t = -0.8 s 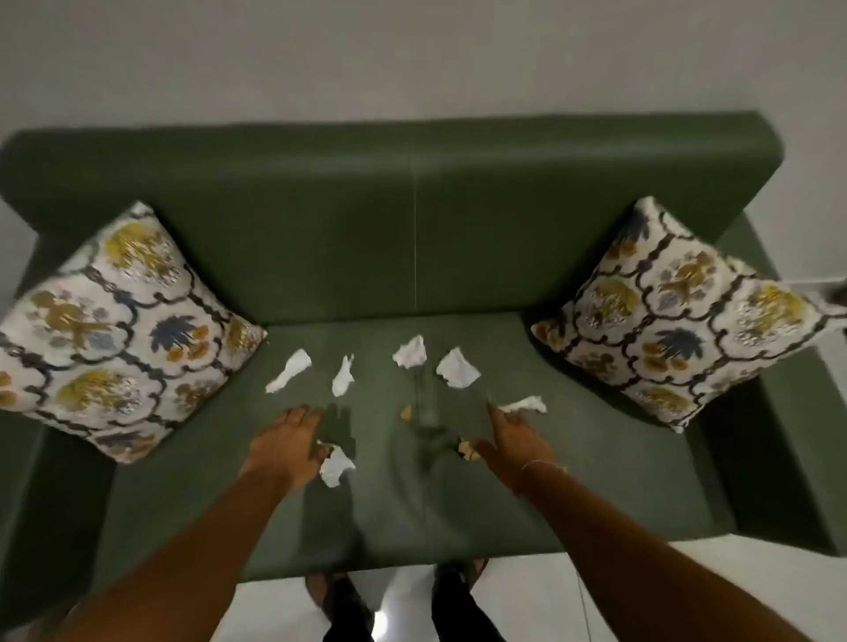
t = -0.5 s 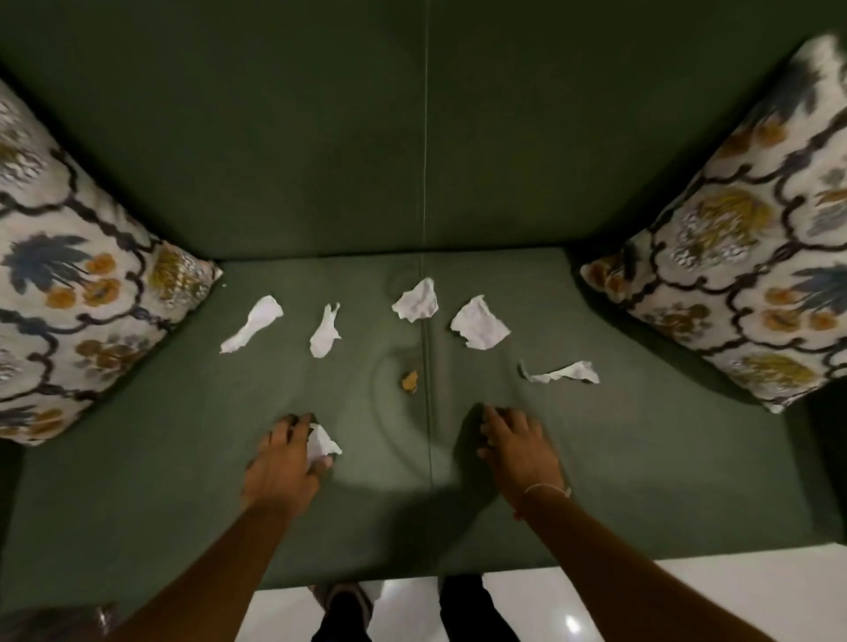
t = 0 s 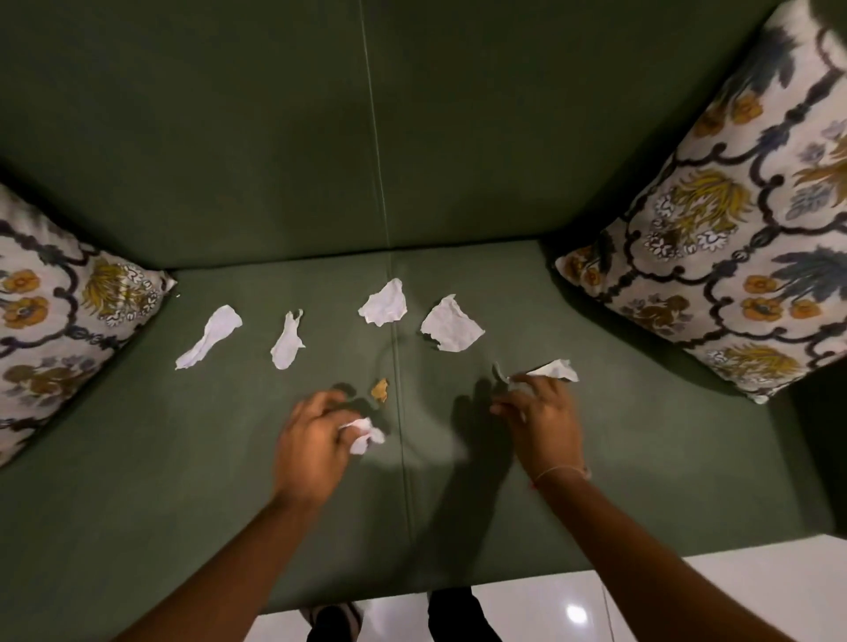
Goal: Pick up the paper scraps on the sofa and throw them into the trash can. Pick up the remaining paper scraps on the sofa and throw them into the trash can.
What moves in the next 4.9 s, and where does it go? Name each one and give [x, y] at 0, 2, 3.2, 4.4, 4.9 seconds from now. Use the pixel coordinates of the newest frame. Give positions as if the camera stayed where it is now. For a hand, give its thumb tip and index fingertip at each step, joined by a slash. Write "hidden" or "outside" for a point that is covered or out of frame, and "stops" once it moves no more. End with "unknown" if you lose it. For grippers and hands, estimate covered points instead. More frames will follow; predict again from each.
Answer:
crumpled white paper scrap: [363, 434] outside hidden hidden hidden
twisted white paper strip: [551, 372] outside hidden hidden hidden
long white paper strip: [212, 335] [212, 335] [212, 335] [213, 379] [77, 567]
narrow white paper scrap: [287, 342] hidden [283, 340] [239, 381] [101, 554]
small white paper scrap: [384, 304] [384, 304] [384, 304] [337, 366] [184, 525]
wide white paper scrap: [451, 326] hidden [436, 323] [344, 372] [177, 538]
left hand: [358, 429]/[360, 428] outside [292, 350]/[274, 341] [224, 390]/[221, 383] [79, 575]/[85, 575]
right hand: [500, 410]/[495, 402] outside [439, 343]/[459, 306] [339, 375]/[350, 369] [180, 540]/[190, 530]

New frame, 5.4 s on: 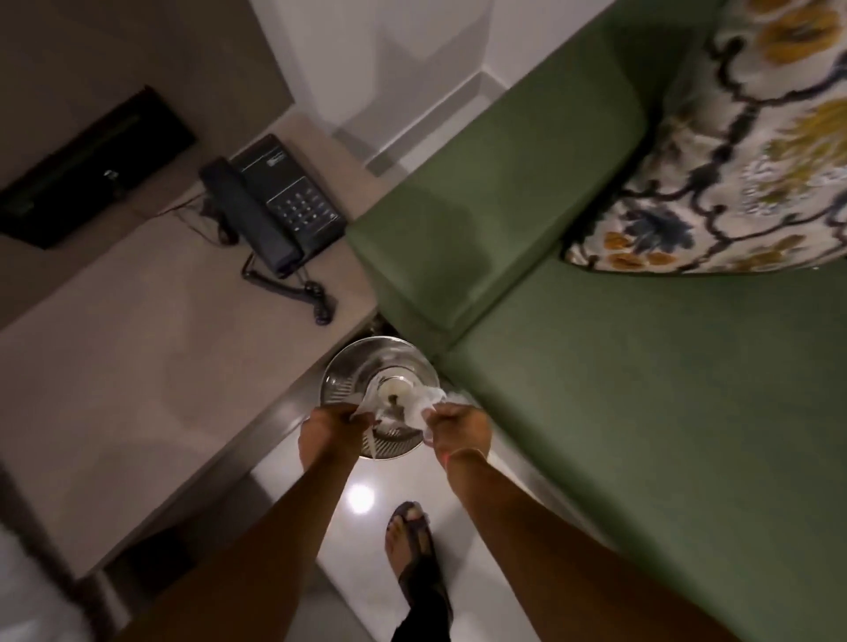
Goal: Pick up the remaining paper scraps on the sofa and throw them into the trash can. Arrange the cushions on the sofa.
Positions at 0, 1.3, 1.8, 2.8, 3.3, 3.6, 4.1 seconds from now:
floral patterned cushion: [735, 159] [688, 139] [767, 196] [705, 198] stops
left hand: [372, 414]/[363, 416] [724, 235]/[667, 174] [803, 227]/[830, 171] outside outside outside outside
right hand: [418, 414]/[422, 416] outside outside outside outside outside outside

